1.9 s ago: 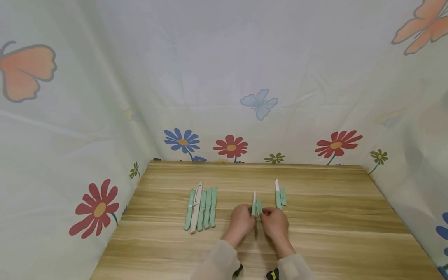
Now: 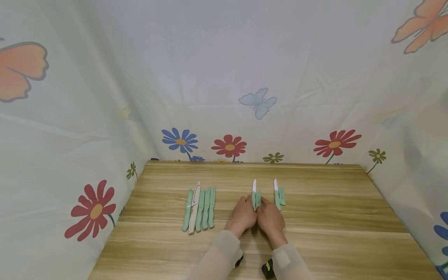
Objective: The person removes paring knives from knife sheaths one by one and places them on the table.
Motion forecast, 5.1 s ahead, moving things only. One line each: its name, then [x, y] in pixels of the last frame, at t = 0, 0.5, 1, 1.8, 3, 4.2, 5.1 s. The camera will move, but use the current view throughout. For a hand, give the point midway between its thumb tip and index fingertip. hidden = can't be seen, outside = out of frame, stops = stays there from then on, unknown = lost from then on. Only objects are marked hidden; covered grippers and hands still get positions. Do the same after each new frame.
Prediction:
paring knife with mint green handle: [211, 209] [211, 209] [211, 209] [211, 209] [211, 209] [218, 213] [225, 215]
mint green knife sheath: [213, 196] [213, 196] [213, 196] [213, 196] [213, 196] [217, 200] [221, 200]
left hand: [255, 200] [256, 198] [256, 197] [255, 204] [223, 208] [222, 209] [227, 210]
right hand: [264, 200] [264, 197] [264, 197] [265, 203] [234, 208] [231, 211] [236, 212]

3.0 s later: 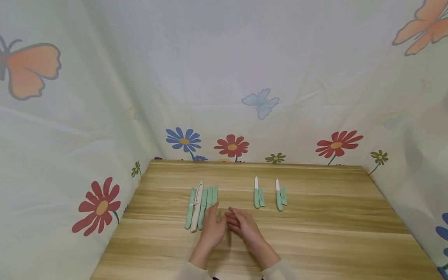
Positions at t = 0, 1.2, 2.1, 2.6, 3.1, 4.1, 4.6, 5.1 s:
paring knife with mint green handle: [214, 206] [221, 211] [227, 213] [234, 217] [241, 220] [250, 226] stops
mint green knife sheath: [215, 194] [219, 199] [223, 199] [231, 202] [239, 204] [251, 209] stops
left hand: [225, 206] [224, 208] [229, 208] [237, 212] [244, 216] [254, 228] [255, 234] [254, 234]
right hand: [236, 207] [233, 210] [238, 210] [242, 212] [246, 213] [254, 211] stops

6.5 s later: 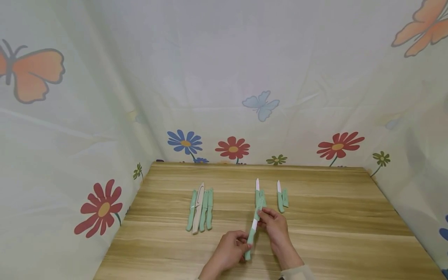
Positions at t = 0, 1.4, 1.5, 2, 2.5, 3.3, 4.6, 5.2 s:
paring knife with mint green handle: [252, 233] [243, 223] [243, 222] [241, 217] [242, 215] [240, 212] [237, 207] [238, 203]
mint green knife sheath: [260, 208] [251, 219] [249, 220] [247, 222] [248, 220] [246, 218] [245, 211] [243, 206]
left hand: [255, 239] [248, 227] [247, 226] [245, 221] [246, 218] [245, 218] [242, 213] [242, 209]
right hand: [262, 208] [253, 219] [252, 220] [250, 221] [250, 220] [249, 219] [249, 213] [247, 207]

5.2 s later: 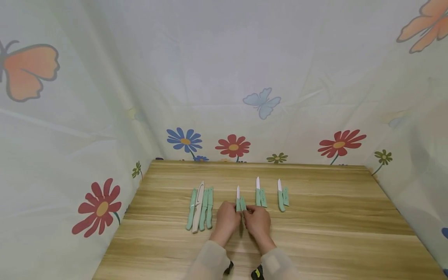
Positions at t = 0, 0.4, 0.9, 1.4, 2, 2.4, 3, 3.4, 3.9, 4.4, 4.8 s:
paring knife with mint green handle: [210, 209] [210, 209] [210, 209] [210, 209] [210, 209] [210, 209] [210, 209] [210, 209] [210, 210] [214, 212] [218, 216]
mint green knife sheath: [211, 196] [211, 196] [211, 196] [211, 196] [211, 196] [211, 196] [211, 196] [211, 196] [211, 197] [214, 200] [217, 204]
left hand: [243, 208] [241, 200] [239, 200] [239, 198] [240, 197] [238, 198] [236, 209] [228, 212] [218, 212] stops
right hand: [248, 206] [248, 202] [247, 202] [247, 200] [246, 198] [246, 199] [244, 214] [234, 219] [224, 219] stops

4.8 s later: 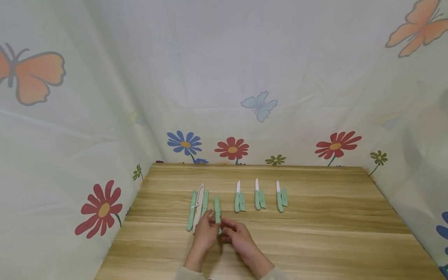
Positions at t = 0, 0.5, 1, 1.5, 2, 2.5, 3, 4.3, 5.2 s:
paring knife with mint green handle: [218, 217] [228, 219] [244, 225] [252, 235] [259, 241] [260, 240] [260, 242] [263, 245] [258, 243]
mint green knife sheath: [217, 205] [227, 204] [243, 207] [252, 216] [260, 223] [262, 221] [263, 218] [270, 212] [270, 215]
left hand: [219, 214] [232, 220] [248, 229] [256, 238] [264, 246] [264, 247] [264, 248] [265, 252] [261, 248]
right hand: [226, 221] [235, 222] [251, 225] [258, 225] [261, 225] [263, 224] [264, 222] [271, 214] [271, 218]

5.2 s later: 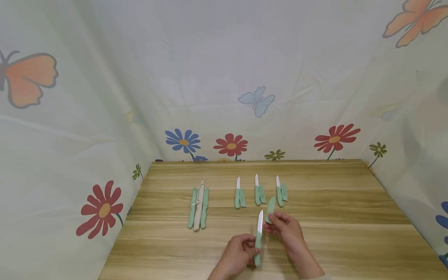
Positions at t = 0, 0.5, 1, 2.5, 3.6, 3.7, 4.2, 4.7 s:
paring knife with mint green handle: [259, 238] [257, 235] [255, 232] [250, 222] [258, 224] [260, 224] [268, 223] [270, 222]
mint green knife sheath: [270, 210] [263, 216] [261, 220] [256, 230] [265, 232] [267, 232] [278, 231] [280, 230]
left hand: [262, 243] [260, 240] [259, 237] [254, 226] [262, 229] [264, 229] [272, 229] [275, 222]
right hand: [271, 213] [265, 220] [263, 223] [259, 233] [269, 234] [272, 233] [283, 229] [283, 226]

